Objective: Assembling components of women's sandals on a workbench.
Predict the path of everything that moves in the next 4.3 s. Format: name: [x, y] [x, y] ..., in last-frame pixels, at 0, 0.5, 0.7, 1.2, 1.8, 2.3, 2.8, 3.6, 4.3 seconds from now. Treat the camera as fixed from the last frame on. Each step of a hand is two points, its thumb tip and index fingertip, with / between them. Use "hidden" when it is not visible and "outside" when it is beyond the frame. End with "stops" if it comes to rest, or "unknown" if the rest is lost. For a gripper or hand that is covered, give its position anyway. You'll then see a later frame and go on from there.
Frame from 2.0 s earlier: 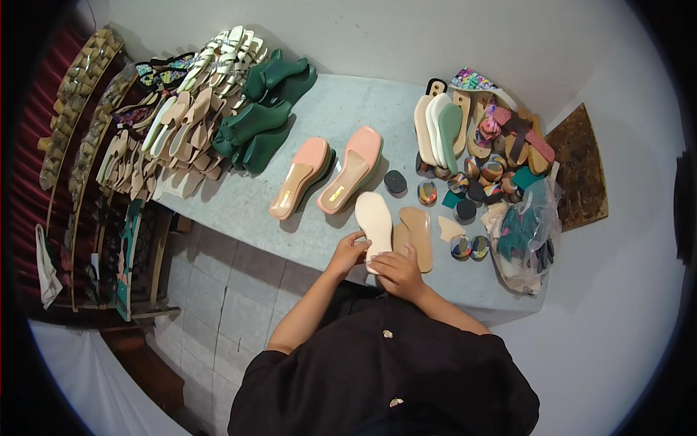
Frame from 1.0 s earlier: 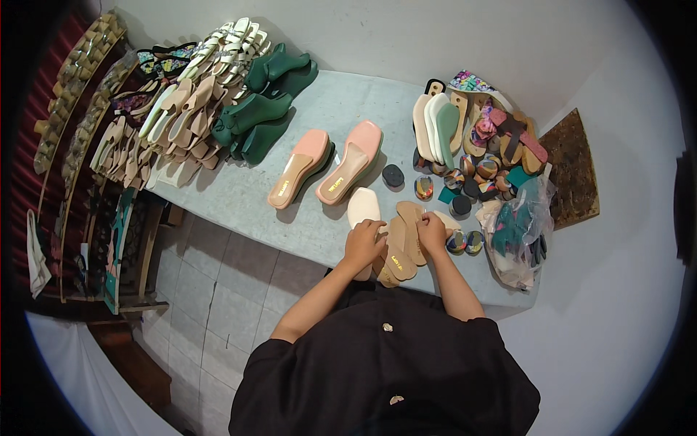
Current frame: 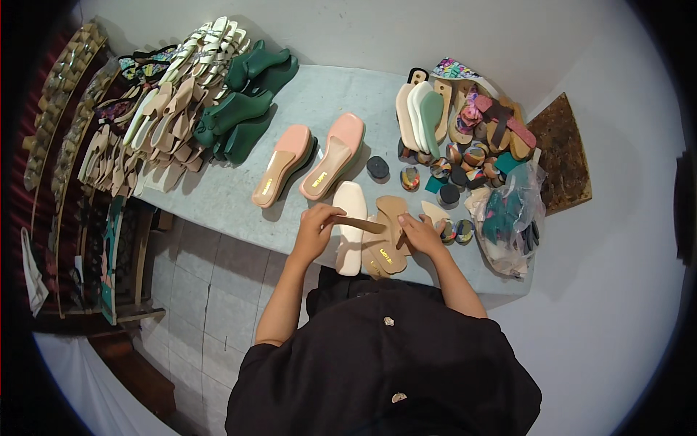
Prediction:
cream sandal sole: [350, 231] [350, 231] [350, 231] [350, 231] [350, 231] [350, 231] [350, 231] [354, 217] [337, 155]
tan insole with gold logo: [360, 225] [349, 233] [347, 240] [352, 242] [352, 241] [352, 242] [352, 243] [354, 228] [332, 170]
left hand: [338, 220]/[343, 216] [342, 228]/[336, 201] [339, 226]/[330, 202] [337, 259]/[327, 236] [345, 268]/[333, 238] [346, 267]/[335, 235] [355, 266]/[357, 245] [339, 261]/[353, 254] [336, 208]/[313, 176]
right hand: [398, 226]/[401, 218] [363, 237]/[360, 218] [351, 236]/[352, 232] [354, 237]/[362, 237] [356, 237]/[362, 231] [358, 225]/[357, 210] [354, 234]/[345, 215] [367, 203]/[374, 188] [347, 165]/[356, 159]

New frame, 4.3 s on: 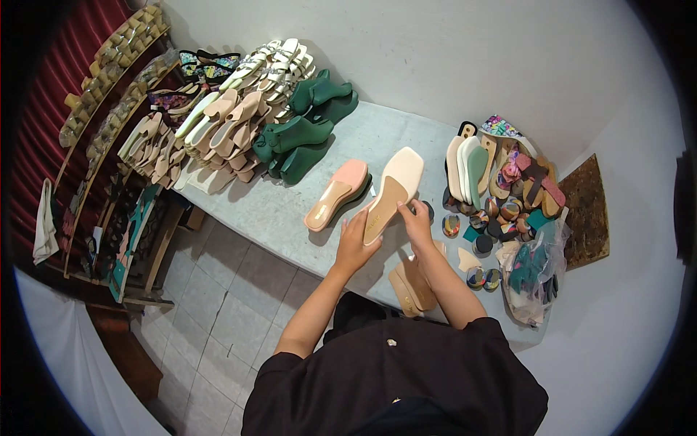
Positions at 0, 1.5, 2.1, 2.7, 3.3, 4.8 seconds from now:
sage green sandal sole: [476, 174] [481, 189] [405, 248] [380, 254] stops
left hand: [384, 242]/[367, 210] [388, 235]/[379, 214] [393, 266]/[392, 275] [367, 280]/[359, 269] [397, 278]/[397, 269] [400, 290]/[406, 288]
right hand: [400, 204]/[407, 200] [475, 209]/[481, 198] [410, 293]/[402, 278] [411, 284]/[418, 272] [413, 284]/[416, 282] [411, 286]/[407, 286]

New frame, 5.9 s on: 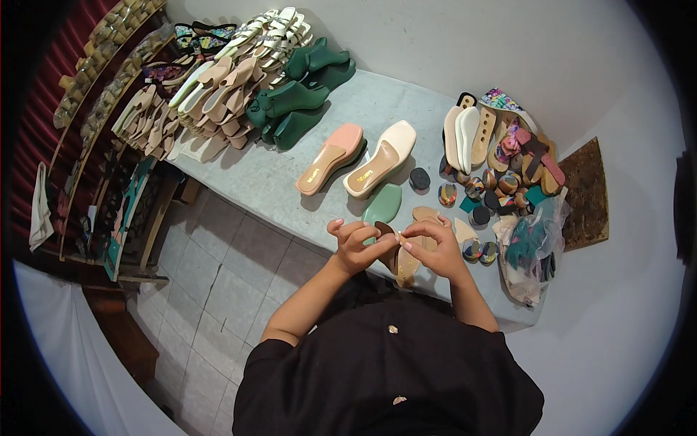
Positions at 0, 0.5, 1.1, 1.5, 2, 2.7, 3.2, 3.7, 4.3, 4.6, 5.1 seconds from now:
tan insole with gold logo: [388, 244] [397, 251] [403, 278] [374, 269] [396, 278] [426, 274] [432, 255] [418, 236] [412, 228] [396, 229] [403, 212]
pale yellow backing paper: hidden hidden hidden hidden hidden hidden [412, 278] [377, 282] [321, 313] [340, 291] [362, 279]
left hand: [387, 240]/[394, 242] [388, 251]/[396, 252] [397, 278]/[404, 278] [403, 282]/[395, 275] [399, 290]/[393, 286] [420, 281]/[418, 279] [411, 285]/[408, 288] [353, 311]/[355, 316] [311, 323]/[321, 325] [333, 301]/[340, 301] [361, 286]/[359, 285]
right hand: [405, 248]/[404, 239] [406, 255]/[404, 251] [412, 276]/[414, 274] [405, 276]/[404, 275] [404, 286]/[404, 281] [432, 286]/[428, 276] [446, 235]/[443, 231] [437, 215]/[436, 215] [430, 211]/[426, 212] [418, 233]/[413, 215] [392, 235]/[380, 226]

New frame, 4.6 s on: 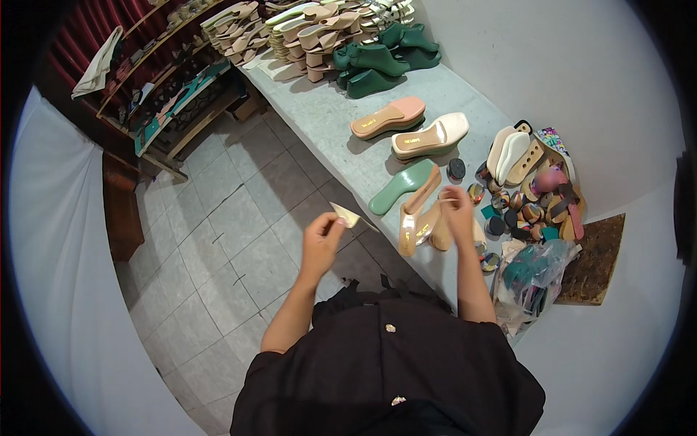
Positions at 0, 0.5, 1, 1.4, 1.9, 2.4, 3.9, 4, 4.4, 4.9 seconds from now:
tan insole with gold logo: [423, 191] [433, 186] [435, 186] [439, 187] [430, 203] [420, 206] [396, 191] [395, 191] [391, 192] [389, 194]
pale yellow backing paper: [352, 216] [375, 217] [381, 216] [382, 222] [386, 228] hidden hidden hidden hidden hidden
left hand: [342, 220]/[347, 225] [371, 222]/[370, 222] [377, 220]/[376, 220] [379, 224]/[377, 225] [380, 229]/[379, 224] [365, 219]/[364, 206] [380, 216]/[370, 226] stops
right hand: [438, 208]/[441, 192] [414, 206]/[407, 194] [421, 206]/[415, 194] [428, 209]/[427, 201] [383, 235]/[384, 223] [428, 199]/[427, 203] [410, 193]/[411, 194] [414, 187]/[417, 189] [414, 185]/[419, 187] [397, 195]/[399, 180]

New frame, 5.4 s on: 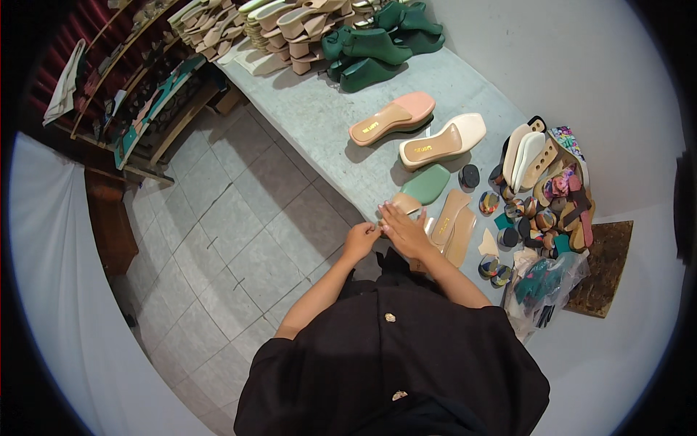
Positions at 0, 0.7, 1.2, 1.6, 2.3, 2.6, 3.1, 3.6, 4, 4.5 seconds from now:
sage green sandal sole: [414, 196] [414, 197] [413, 203] [404, 214] [395, 121] [400, 112] [400, 113] [394, 115] stops
tan insole with gold logo: [401, 208] [401, 209] [403, 212] [390, 225] [380, 131] [389, 117] [388, 118] [382, 121] stops
left hand: [383, 228]/[372, 236] [384, 226]/[372, 235] [383, 229]/[369, 238] [358, 245]/[353, 247] [370, 160]/[363, 130] [376, 137]/[370, 119] [384, 133]/[373, 103] [408, 224]/[415, 200] [441, 237]/[453, 215] [440, 248]/[449, 228]
right hand: [386, 227]/[383, 208] [399, 216]/[397, 195] [447, 187]/[451, 174] [437, 212]/[430, 212] [429, 160]/[435, 147] [444, 191]/[450, 173] [455, 231]/[466, 217] [440, 257]/[458, 246] [475, 230]/[490, 224] [504, 176]/[518, 178]

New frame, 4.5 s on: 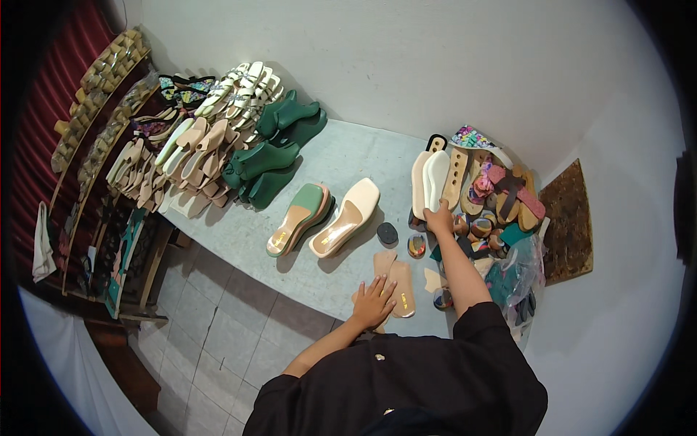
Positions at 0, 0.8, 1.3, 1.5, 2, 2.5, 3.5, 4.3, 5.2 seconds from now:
white sandal sole: [437, 180] [382, 272] [347, 278] [348, 274] [343, 283] stops
tan insole with gold logo: [383, 268] [383, 276] [384, 283] [384, 283] [384, 283] [387, 278] [382, 274] stops
tan insole with gold logo: hidden hidden hidden hidden hidden hidden [398, 298] [382, 276] [362, 244]
left hand: [395, 303]/[395, 282] [379, 294]/[381, 279] [344, 299]/[342, 281] [343, 297]/[337, 280] [375, 309]/[381, 291] [388, 311]/[391, 296] [398, 304]/[397, 302] [391, 285]/[389, 287] [346, 256]/[347, 251]
right hand: [426, 209]/[443, 201] [384, 317]/[404, 313] [355, 332]/[359, 321] [379, 318]/[386, 308] [405, 304]/[420, 296] [405, 305]/[421, 299] [405, 305]/[408, 304] [404, 315]/[407, 312] [398, 309]/[400, 300]

